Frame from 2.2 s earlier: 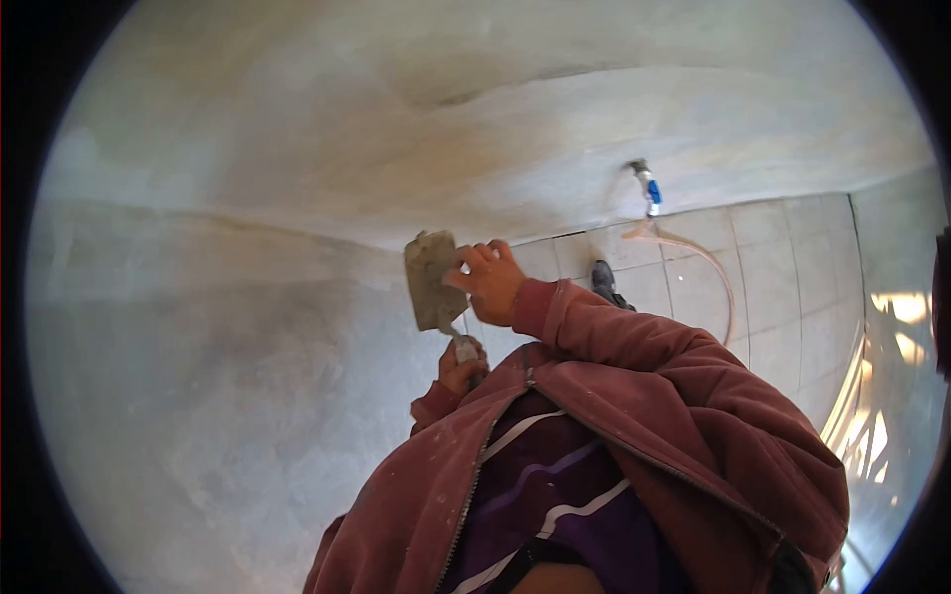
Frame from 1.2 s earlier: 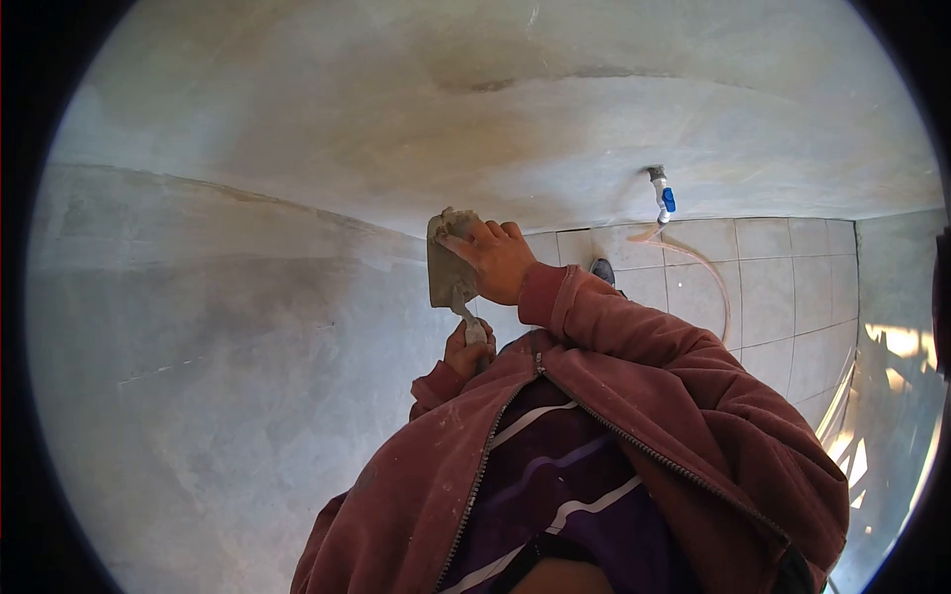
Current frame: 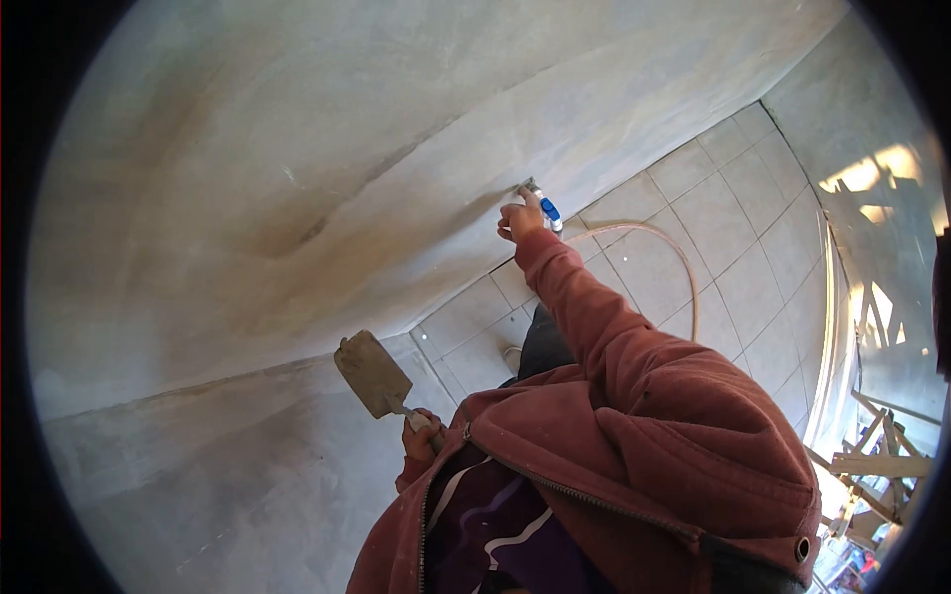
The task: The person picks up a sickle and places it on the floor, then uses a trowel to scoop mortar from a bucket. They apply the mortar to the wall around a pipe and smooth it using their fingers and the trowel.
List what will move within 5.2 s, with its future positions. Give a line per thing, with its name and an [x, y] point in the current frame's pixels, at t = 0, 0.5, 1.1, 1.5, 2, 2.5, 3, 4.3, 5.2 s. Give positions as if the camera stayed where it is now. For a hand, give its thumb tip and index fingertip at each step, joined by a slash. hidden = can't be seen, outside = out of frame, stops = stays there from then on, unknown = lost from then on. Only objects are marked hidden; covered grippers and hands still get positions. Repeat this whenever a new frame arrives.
right hand: [505, 208]/[527, 186] [510, 212]/[525, 190] [516, 197]/[533, 181] [498, 219]/[510, 197] [511, 219]/[525, 192] [499, 242]/[501, 206] [492, 217]/[520, 195] [504, 211]/[517, 176] [493, 212]/[509, 191]

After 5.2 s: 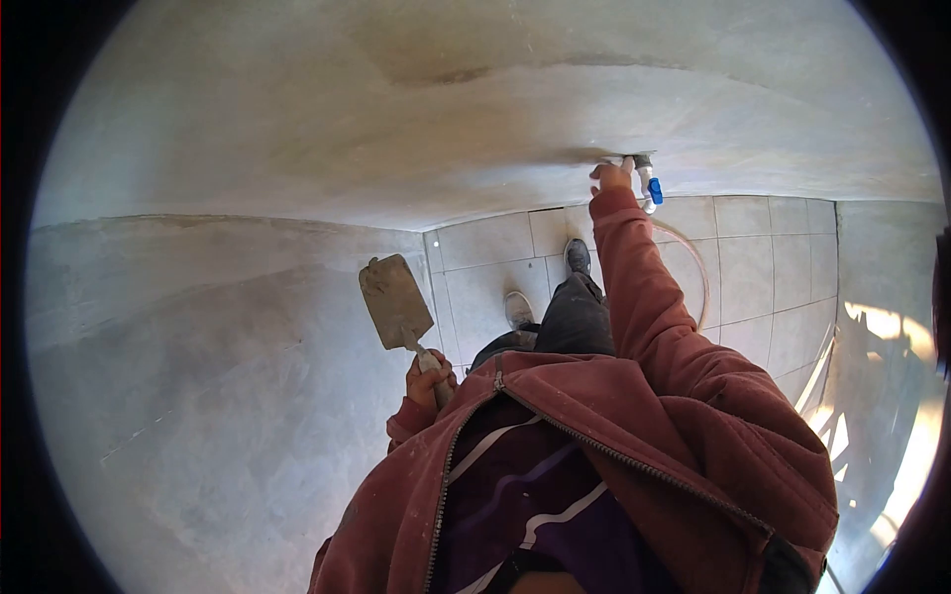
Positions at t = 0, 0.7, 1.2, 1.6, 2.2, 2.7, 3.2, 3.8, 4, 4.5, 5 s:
right hand: [598, 170]/[619, 158] [612, 175]/[653, 158] [590, 197]/[619, 167] [614, 180]/[654, 168] [599, 179]/[633, 155] [596, 165]/[613, 155] [606, 160]/[625, 153] [598, 192]/[626, 161] [602, 196]/[635, 163] [595, 175]/[622, 163] [556, 238]/[571, 192]

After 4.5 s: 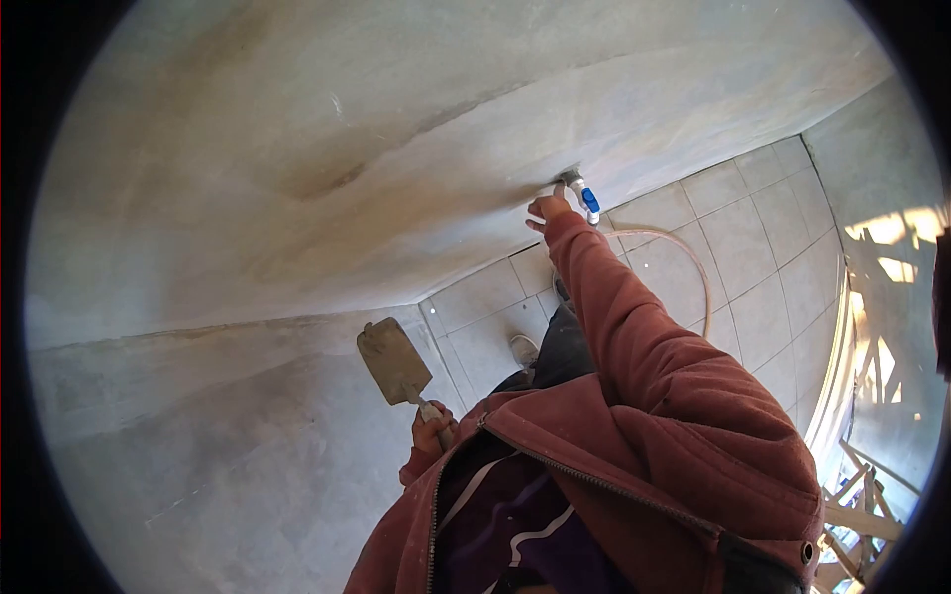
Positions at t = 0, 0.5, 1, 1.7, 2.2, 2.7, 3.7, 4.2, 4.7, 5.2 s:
metal trowel: [400, 370] [400, 370] [398, 375] [396, 378] [411, 369] [453, 380] [448, 364] [447, 364] [438, 365] [430, 365]
left hand: [443, 421]/[441, 409] [448, 419]/[443, 407] [449, 428]/[445, 415] [452, 431]/[446, 416] [474, 417]/[467, 402] [513, 412]/[505, 401] [514, 401]/[507, 390] [505, 399]/[500, 388] [495, 400]/[490, 389] [485, 399]/[482, 388]
right hand: [534, 206]/[559, 186] [510, 274]/[510, 229] [432, 346]/[378, 338] [501, 327]/[483, 307] [598, 179]/[589, 179] [581, 179]/[576, 177] [563, 176]/[565, 174] [537, 192]/[536, 191] [544, 186]/[545, 183] [530, 189]/[529, 187]

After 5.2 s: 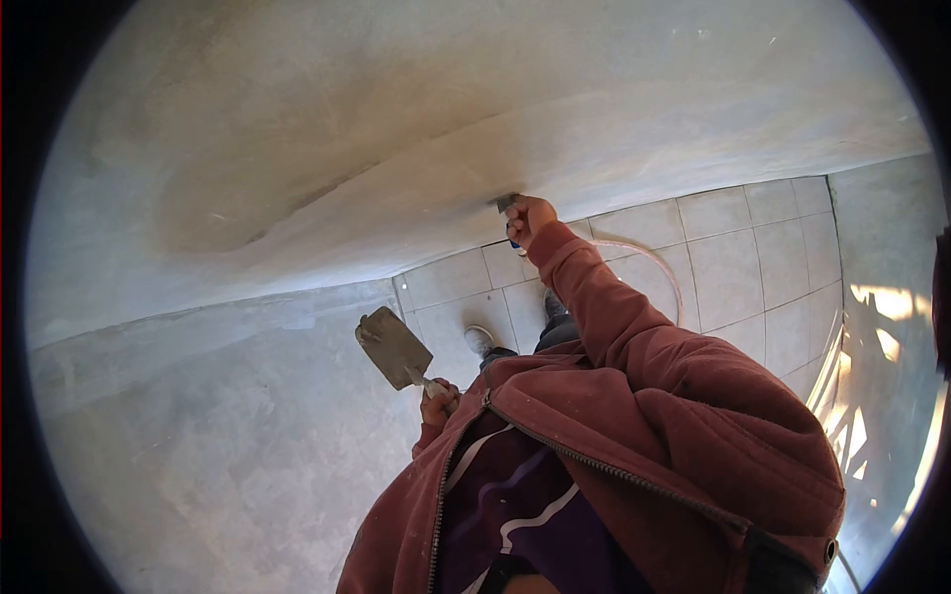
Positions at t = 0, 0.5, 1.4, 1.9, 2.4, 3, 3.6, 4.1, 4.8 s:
left hand: [445, 395]/[444, 384] [442, 394]/[441, 383] [439, 396]/[439, 384] [440, 394]/[438, 382] [439, 396]/[438, 382] [439, 398]/[439, 385] [438, 396]/[437, 384] [428, 392]/[428, 381] [424, 398]/[425, 387]
right hand: [518, 205]/[517, 204] [527, 212]/[528, 210] [533, 208]/[537, 209] [527, 204]/[530, 204] [515, 211]/[519, 211] [457, 243]/[454, 225] [459, 242]/[468, 219] [483, 217]/[516, 191] [498, 230]/[513, 198]

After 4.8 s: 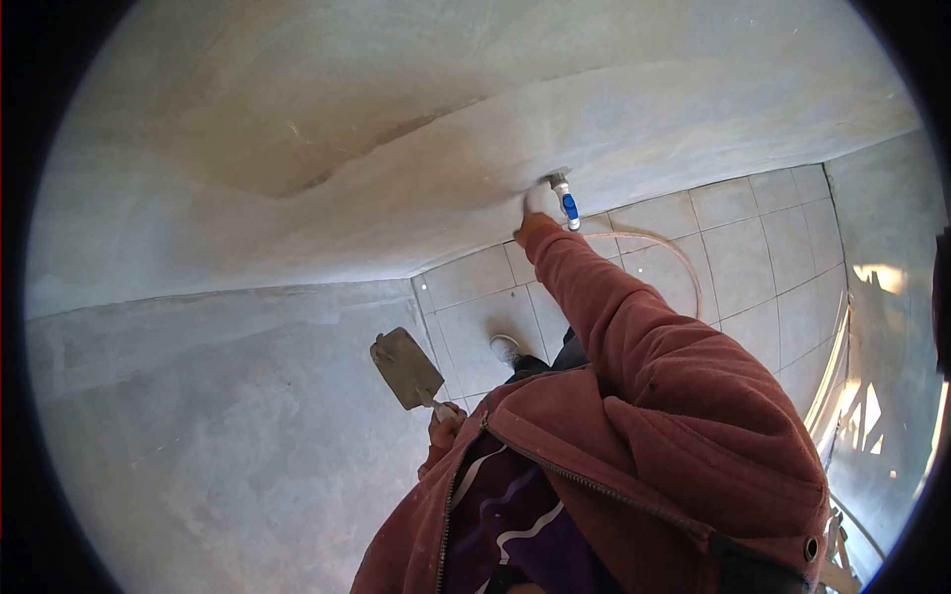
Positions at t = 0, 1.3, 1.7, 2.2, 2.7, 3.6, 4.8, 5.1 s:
right hand: [525, 227]/[540, 191] [425, 367]/[402, 354] [516, 245]/[529, 219] [514, 205]/[547, 187] [523, 205]/[548, 186] [526, 189]/[529, 185] [519, 207]/[548, 185] [518, 206]/[543, 182]

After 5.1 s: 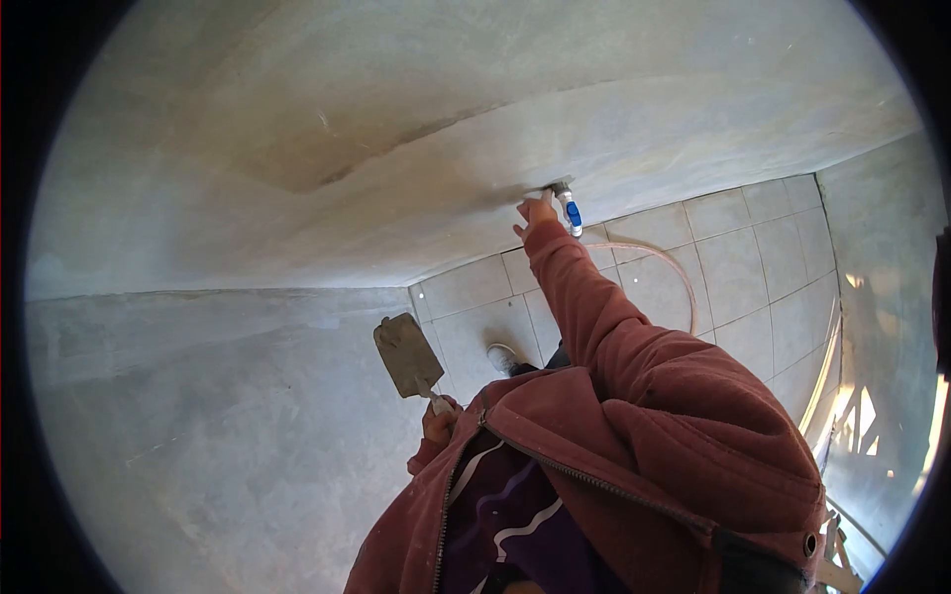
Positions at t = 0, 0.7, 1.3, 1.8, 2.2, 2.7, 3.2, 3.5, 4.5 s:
metal trowel: [412, 364] [413, 365] [413, 369] [414, 368] [412, 368] [407, 369] [413, 366] [416, 363] [434, 354]
left hand: [452, 415]/[450, 401] [451, 415]/[451, 402] [452, 418]/[452, 404] [454, 417]/[453, 404] [457, 418]/[453, 407] [456, 427]/[453, 413] [461, 425]/[457, 412] [468, 430]/[462, 414] [476, 413]/[477, 397]
right hand: [521, 209]/[544, 189] [511, 209]/[544, 186] [517, 193]/[533, 182] [529, 186]/[533, 177] [465, 314]/[437, 280] [427, 341]/[377, 338] [433, 355]/[402, 345] [435, 362]/[405, 343] [590, 187]/[578, 187]

